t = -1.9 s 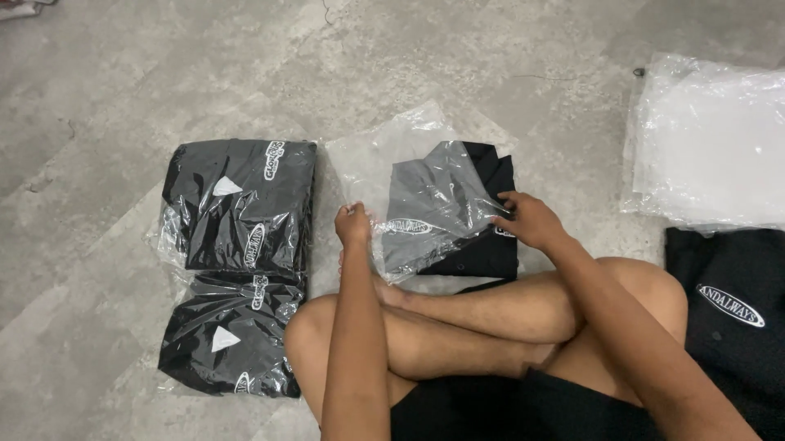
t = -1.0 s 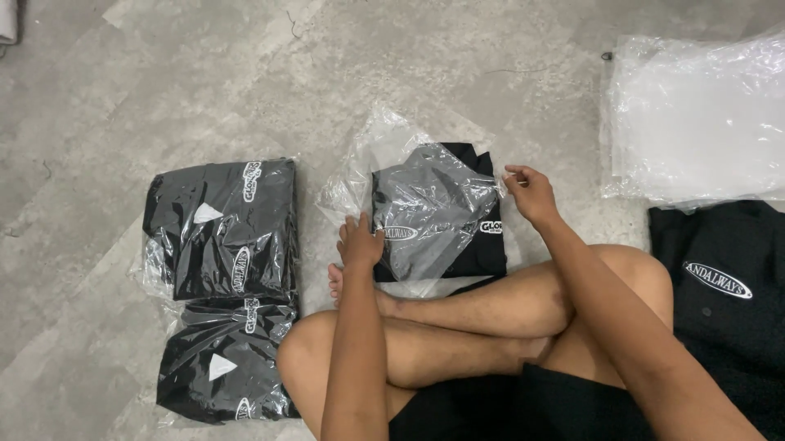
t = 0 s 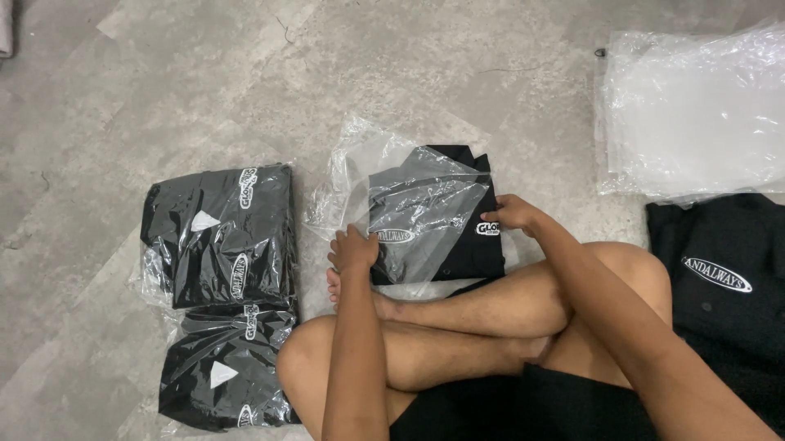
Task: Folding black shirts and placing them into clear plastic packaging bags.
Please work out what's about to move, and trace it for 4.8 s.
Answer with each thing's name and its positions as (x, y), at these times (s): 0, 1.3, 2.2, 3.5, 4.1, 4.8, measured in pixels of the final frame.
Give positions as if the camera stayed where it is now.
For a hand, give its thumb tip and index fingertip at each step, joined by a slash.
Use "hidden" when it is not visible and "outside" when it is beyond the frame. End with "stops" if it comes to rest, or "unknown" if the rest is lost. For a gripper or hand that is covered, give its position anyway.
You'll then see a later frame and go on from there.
folded black shirt: (437, 217) (539, 194) (535, 196) (525, 211) (516, 215) (520, 207)
clear plastic bag: (395, 202) (391, 203) (395, 165) (385, 169) (403, 170) (402, 172)
left hand: (371, 233)/(350, 228) (423, 245)/(408, 222) (481, 230)/(463, 230) (432, 244)/(422, 226) (425, 219)/(429, 214) (426, 217)/(430, 209)
right hand: (482, 215)/(487, 210) (518, 241)/(528, 214) (523, 158)/(529, 135) (512, 215)/(514, 183) (500, 225)/(493, 192) (507, 217)/(503, 181)

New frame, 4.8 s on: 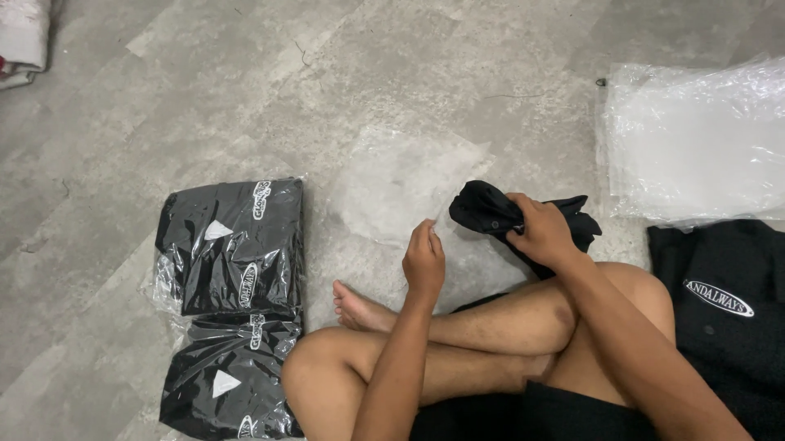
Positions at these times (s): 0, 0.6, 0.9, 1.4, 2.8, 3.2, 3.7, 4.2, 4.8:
folded black shirt: (521, 223) (518, 226) (521, 223) (506, 219) (482, 222) (452, 232) (459, 241) (466, 243) (460, 240)
clear plastic bag: (407, 187) (429, 177) (438, 180) (454, 184) (457, 204) (445, 204) (453, 213) (460, 226) (454, 224)
left hand: (431, 231)/(434, 223) (467, 244)/(476, 235) (484, 248)/(494, 242) (494, 254)/(506, 247) (444, 248)/(438, 258) (389, 237)/(386, 237) (406, 256)/(406, 262) (407, 255)/(399, 251) (413, 260)/(407, 270)
right hand: (509, 233)/(504, 197) (499, 229)/(496, 202) (503, 217)/(510, 193) (499, 221)/(498, 181) (519, 222)/(535, 207) (520, 205)/(522, 196) (518, 231)/(518, 225) (522, 224)/(529, 221) (509, 230)/(519, 226)

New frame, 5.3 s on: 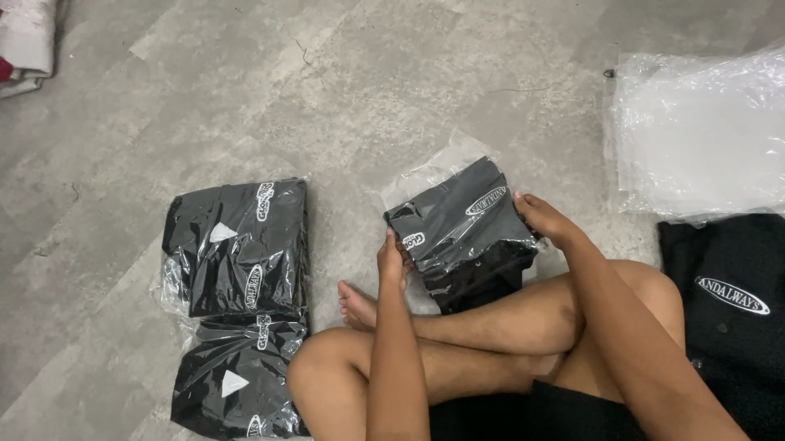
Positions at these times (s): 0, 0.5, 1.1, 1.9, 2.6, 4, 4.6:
folded black shirt: (464, 234) (470, 233) (476, 234) (474, 234) (458, 226) (447, 194) (445, 196)
clear plastic bag: (457, 212) (466, 221) (475, 228) (474, 230) (459, 229) (450, 202) (449, 208)
left hand: (392, 233)/(398, 237) (417, 235)/(414, 248) (424, 240)/(422, 249) (446, 261)/(431, 264) (442, 258)/(422, 267) (408, 271)/(407, 270) (413, 285)/(403, 278)
right hand: (512, 197)/(513, 205) (529, 231)/(533, 224) (527, 246)/(537, 238) (521, 255)/(540, 238) (514, 251)/(524, 245) (522, 223)/(525, 222) (525, 237)/(532, 227)

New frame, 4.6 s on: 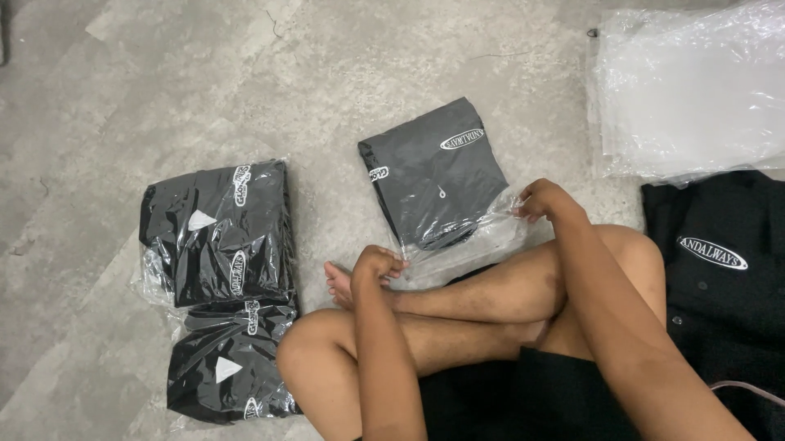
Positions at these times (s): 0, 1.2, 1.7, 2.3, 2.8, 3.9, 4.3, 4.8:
folded black shirt: (433, 174) (440, 182) (515, 129) (460, 196) (429, 183) (421, 175) stops
clear plastic bag: (438, 186) (444, 194) (515, 133) (460, 201) (432, 198) (422, 182) stops
left hand: (405, 266)/(395, 260) (412, 240)/(395, 221) (415, 222)/(400, 224) (386, 194)/(409, 210) (406, 239)/(377, 228) (424, 264)/(432, 249) (439, 273)/(433, 255) (428, 242)/(429, 241)
right hand: (516, 212)/(523, 201) (478, 202)/(488, 196) (543, 156)/(549, 151) (435, 234)/(431, 193) (481, 219)/(494, 201) (457, 267)/(460, 261) (454, 263)/(455, 255) (449, 233)/(452, 234)

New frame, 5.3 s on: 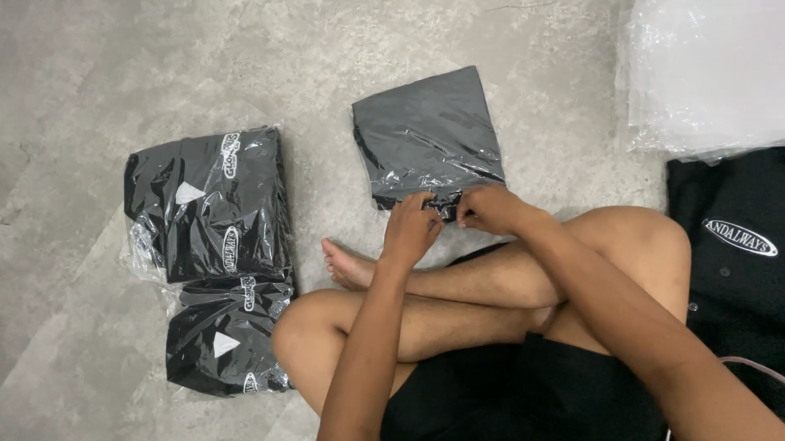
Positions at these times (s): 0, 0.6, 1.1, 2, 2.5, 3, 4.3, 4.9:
left hand: (439, 224)/(439, 226) (436, 228)/(437, 226) (422, 238)/(423, 236) (435, 224)/(430, 214) (448, 239)/(440, 230) (440, 228)/(440, 229) (434, 209)/(407, 200) (448, 213)/(435, 203)
right hand: (461, 224)/(462, 223) (463, 225)/(468, 222) (467, 222)/(470, 221) (470, 219)/(473, 219) (469, 223)/(473, 223) (465, 213)/(469, 214) (470, 200)/(482, 195) (459, 206)/(464, 195)

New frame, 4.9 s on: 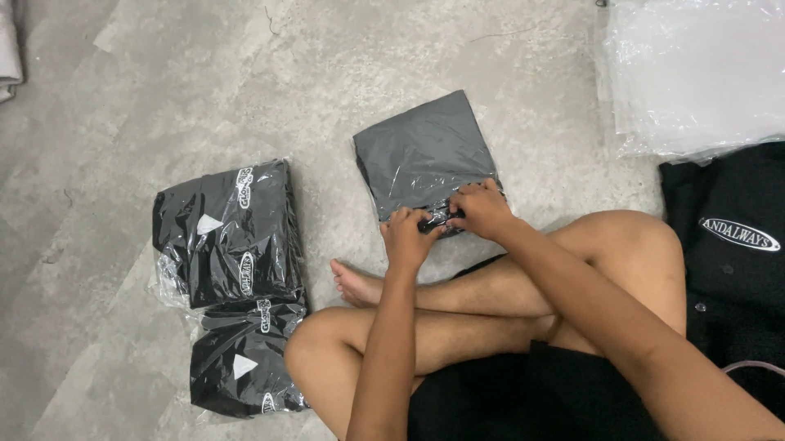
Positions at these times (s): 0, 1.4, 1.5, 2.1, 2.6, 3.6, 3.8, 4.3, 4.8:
left hand: (443, 231)/(430, 222) (409, 238)/(403, 238) (410, 237)/(400, 237) (400, 241)/(391, 240) (395, 245)/(385, 247) (389, 245)/(389, 245) (389, 245)/(387, 245) (390, 246)/(378, 246) (379, 237)/(382, 239)
right hand: (454, 224)/(458, 212) (479, 213)/(482, 211) (478, 211)/(481, 211) (477, 207)/(483, 204) (493, 211)/(498, 206) (502, 203)/(505, 205) (501, 202)/(506, 203) (500, 203)/(511, 192) (504, 202)/(512, 195)

